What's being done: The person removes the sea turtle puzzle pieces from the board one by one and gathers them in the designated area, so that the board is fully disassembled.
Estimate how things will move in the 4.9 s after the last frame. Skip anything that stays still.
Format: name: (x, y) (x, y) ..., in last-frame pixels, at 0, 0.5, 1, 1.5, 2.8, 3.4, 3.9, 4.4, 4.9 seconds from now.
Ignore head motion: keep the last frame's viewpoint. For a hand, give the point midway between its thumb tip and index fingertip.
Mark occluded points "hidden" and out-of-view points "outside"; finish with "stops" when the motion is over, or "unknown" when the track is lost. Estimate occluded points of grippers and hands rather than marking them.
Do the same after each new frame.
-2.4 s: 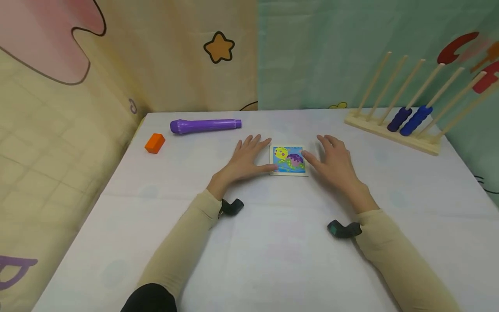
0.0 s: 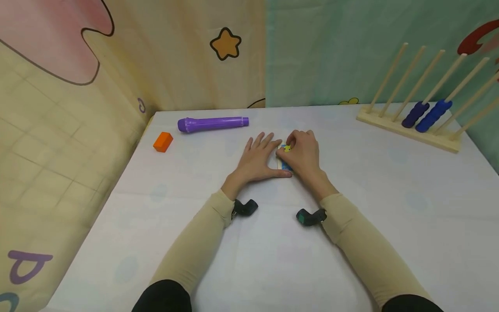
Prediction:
puzzle piece with yellow turtle head: (285, 148) (286, 148) (288, 146) (290, 144) (327, 141) stops
right hand: (283, 146) (283, 146) (284, 145) (286, 141) (331, 131) (319, 131) (293, 145) (291, 151) (292, 150)

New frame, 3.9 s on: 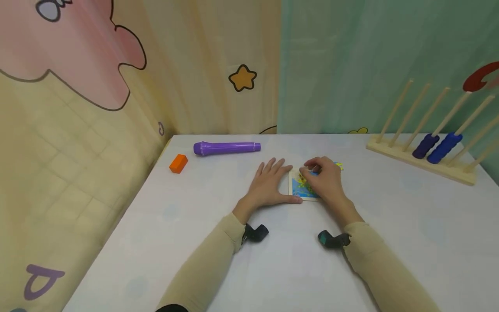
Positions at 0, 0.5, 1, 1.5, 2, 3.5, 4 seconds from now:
blue and yellow edge puzzle piece: (306, 174) (306, 175) (307, 174) (308, 172) (313, 168) (353, 167) (352, 168)
right hand: (304, 168) (301, 173) (302, 173) (301, 169) (305, 164) (353, 161) (353, 157)

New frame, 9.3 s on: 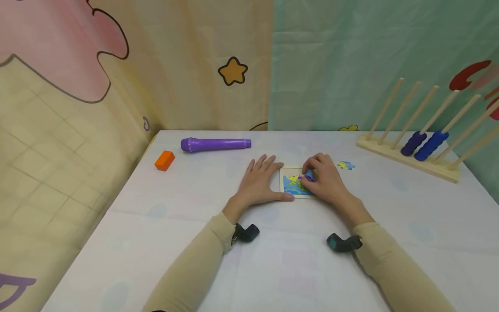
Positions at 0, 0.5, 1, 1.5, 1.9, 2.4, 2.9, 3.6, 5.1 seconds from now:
blue corner puzzle piece with purple tab: (309, 175) (309, 176) (309, 174) (308, 173) (309, 172) (311, 169) (340, 155) (364, 167) (364, 167)
right hand: (303, 176) (303, 176) (302, 176) (300, 173) (302, 171) (306, 168) (340, 152) (368, 158) (291, 177)

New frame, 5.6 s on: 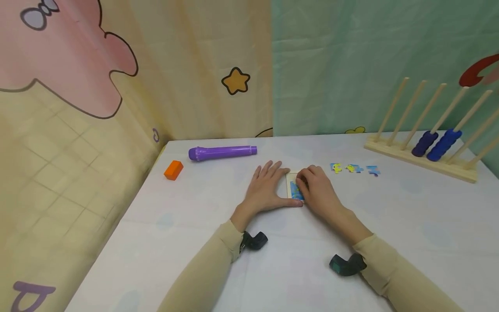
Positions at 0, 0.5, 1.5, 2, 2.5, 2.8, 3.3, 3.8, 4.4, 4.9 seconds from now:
light blue puzzle piece with yellow flipper: (295, 185) (297, 185) (323, 178) (336, 179) hidden hidden hidden hidden hidden hidden
right hand: (297, 181) (296, 181) (327, 171) (342, 172) (331, 172) (312, 176) (302, 181) (301, 180) (301, 177) (308, 170)

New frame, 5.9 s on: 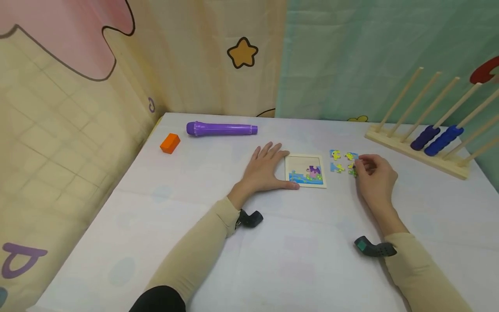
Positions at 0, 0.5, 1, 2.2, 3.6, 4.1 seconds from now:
puzzle piece with pink and purple shell: (315, 171) (315, 171) (317, 169) (316, 170) (316, 167) (327, 162)
right hand: (359, 158) (338, 160) (310, 166) (310, 168) (314, 164) (327, 156)

